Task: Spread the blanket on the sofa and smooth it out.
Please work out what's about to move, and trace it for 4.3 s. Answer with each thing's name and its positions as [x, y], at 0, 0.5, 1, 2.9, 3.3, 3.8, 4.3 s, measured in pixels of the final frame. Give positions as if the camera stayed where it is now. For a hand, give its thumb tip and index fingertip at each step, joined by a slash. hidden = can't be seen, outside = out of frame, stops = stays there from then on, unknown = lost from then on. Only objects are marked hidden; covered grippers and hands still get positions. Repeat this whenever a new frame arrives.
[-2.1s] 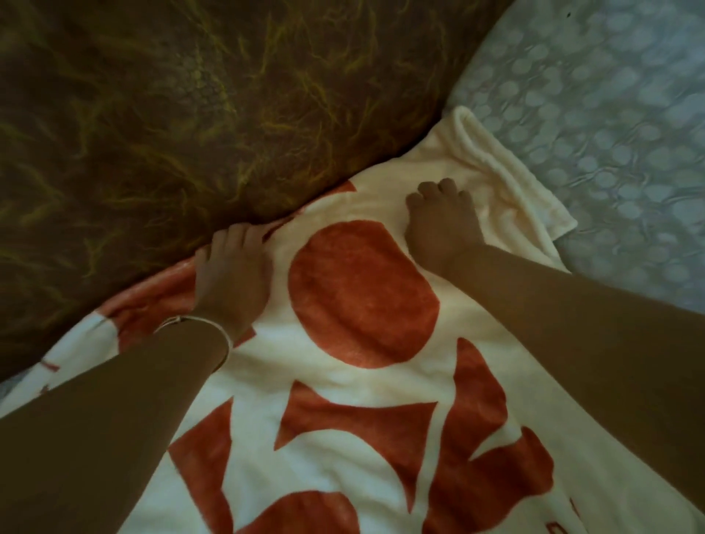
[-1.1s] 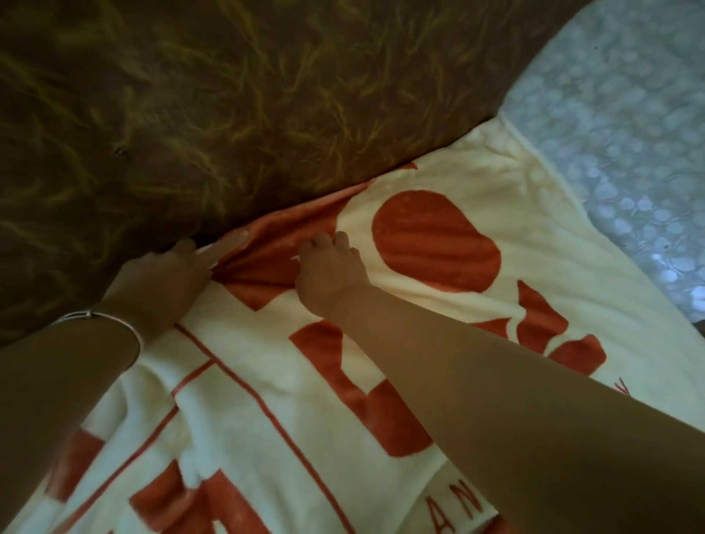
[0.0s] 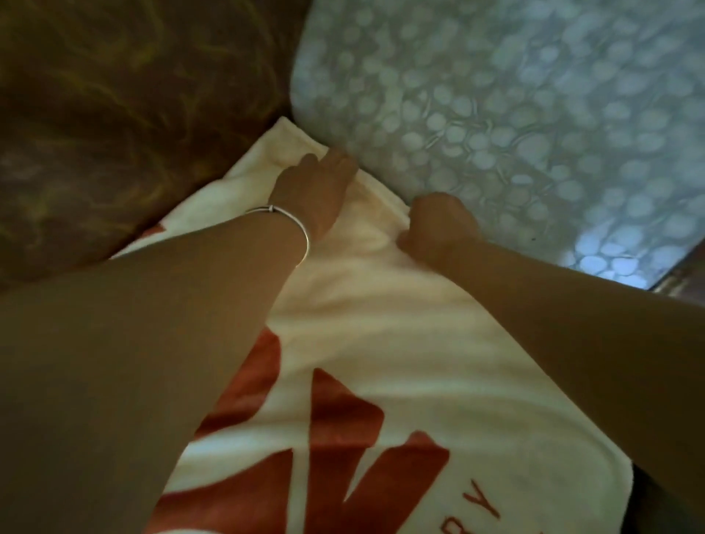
cream blanket with red lettering: [352, 407] [364, 390] [324, 426] outside outside outside outside
left hand: [330, 175]/[352, 151] [337, 158]/[324, 131] [321, 217]/[305, 173] outside unknown
right hand: [409, 223]/[417, 212] [445, 195]/[436, 186] [415, 263]/[432, 236] outside outside outside outside

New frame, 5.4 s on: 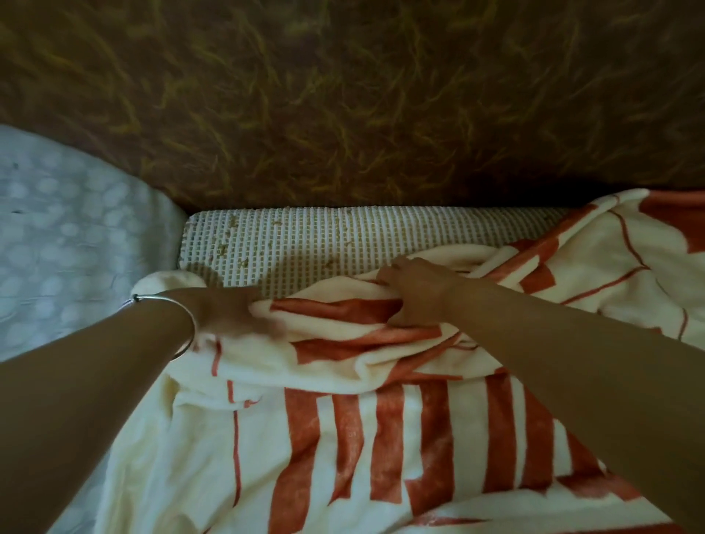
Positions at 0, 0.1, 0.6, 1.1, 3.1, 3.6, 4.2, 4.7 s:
cream blanket with red lettering: [419, 396] [410, 397] [419, 393] [475, 374] [484, 330] [480, 324] [446, 347] [350, 380]
left hand: [282, 323]/[265, 300] [285, 359]/[270, 323] [357, 300]/[353, 268] [382, 283]/[384, 272] [382, 218]/[369, 205] [358, 195]/[354, 186] [316, 207]/[313, 201] [174, 329]/[192, 324]
right hand: [384, 319]/[377, 278] [382, 308]/[375, 288] [381, 251]/[380, 260] [446, 274]/[424, 250] [528, 212]/[524, 195] [514, 223]/[514, 210] [412, 232]/[401, 212] [221, 293]/[230, 280]

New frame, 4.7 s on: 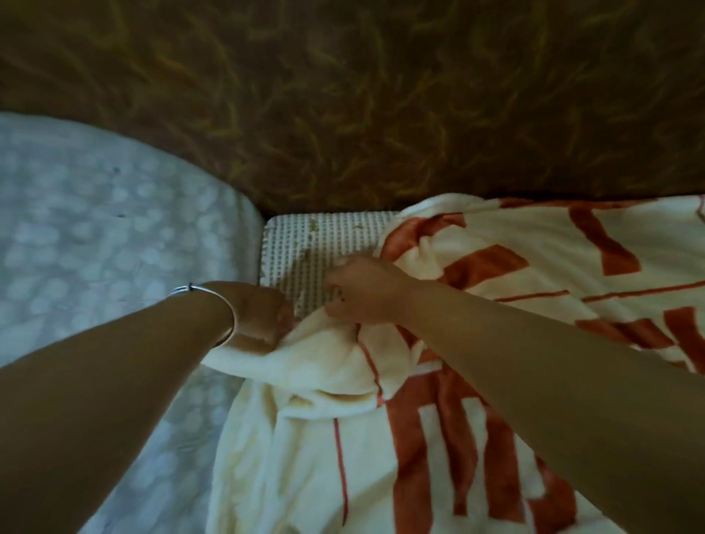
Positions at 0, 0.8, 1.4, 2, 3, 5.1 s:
cream blanket with red lettering: [463, 391] [414, 404] [388, 399] [344, 372] [347, 332] [465, 348]
left hand: [274, 335]/[285, 330] [245, 223]/[261, 241] [245, 337]/[265, 325] [123, 264]/[110, 226] [142, 248]/[145, 187] [357, 256]/[372, 243]
right hand: [326, 299]/[327, 285] [240, 278]/[260, 252] [256, 199]/[265, 199] [229, 214]/[227, 222] [269, 244]/[281, 212] [437, 228]/[431, 208]

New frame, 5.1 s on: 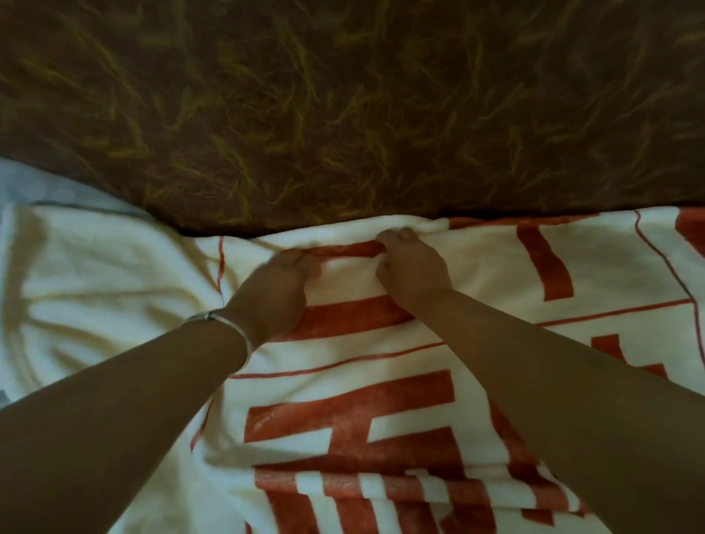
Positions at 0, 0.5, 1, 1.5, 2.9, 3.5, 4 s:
cream blanket with red lettering: [419, 385] [415, 368] [426, 375] [456, 410] outside [537, 516] [374, 438]
left hand: [299, 288]/[316, 272] [302, 237]/[304, 229] [329, 268]/[308, 233] [314, 398]/[316, 358] outside outside [124, 434]/[49, 389]
right hand: [385, 254]/[378, 231] [396, 233]/[386, 234] [378, 261]/[381, 231] [368, 367]/[364, 325] outside outside/[379, 523] [253, 411]/[230, 372]

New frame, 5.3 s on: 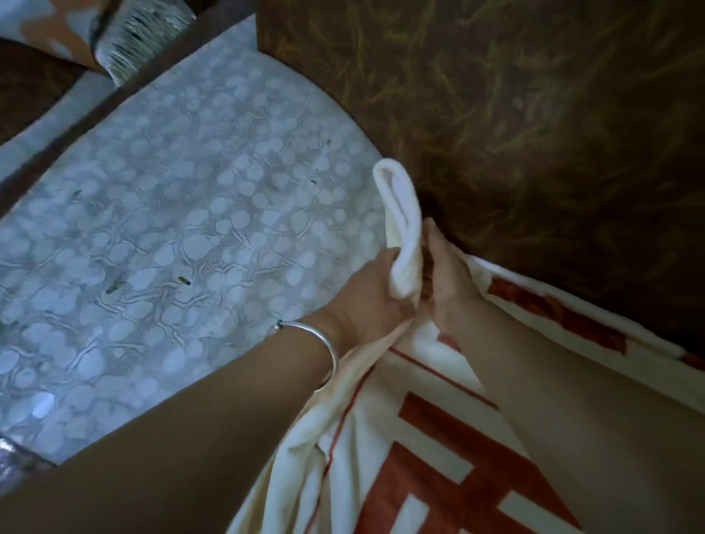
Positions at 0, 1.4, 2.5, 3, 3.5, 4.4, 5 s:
cream blanket with red lettering: [463, 418] [545, 460] [568, 461] [565, 462] [481, 433] [503, 414] [481, 473]
left hand: [413, 301]/[414, 257] [486, 333]/[484, 335] [429, 330]/[405, 275] [460, 333]/[461, 308] [380, 310]/[389, 315] [393, 287]/[400, 253] [377, 322]/[378, 325]
right hand: [421, 219]/[397, 236] [449, 275]/[450, 284] [509, 253]/[542, 235] [472, 261]/[468, 252] [400, 260]/[434, 254] [408, 292]/[420, 256] [400, 302]/[401, 264]

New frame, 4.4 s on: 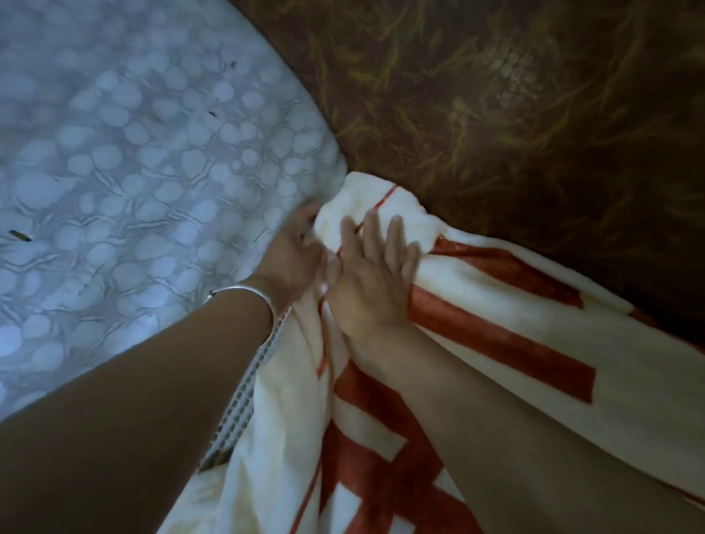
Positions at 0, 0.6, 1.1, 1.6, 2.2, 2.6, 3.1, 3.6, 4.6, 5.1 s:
cream blanket with red lettering: [441, 385] [413, 452] outside outside outside outside outside outside outside outside
left hand: [320, 246]/[329, 207] [295, 286]/[298, 290] outside outside outside outside outside outside outside outside
right hand: [335, 251]/[351, 209] [328, 263]/[331, 220] [320, 349]/[282, 310] [311, 356]/[270, 316] [246, 421]/[224, 399] [227, 455]/[222, 438] [223, 496]/[204, 509] [206, 511]/outside outside outside

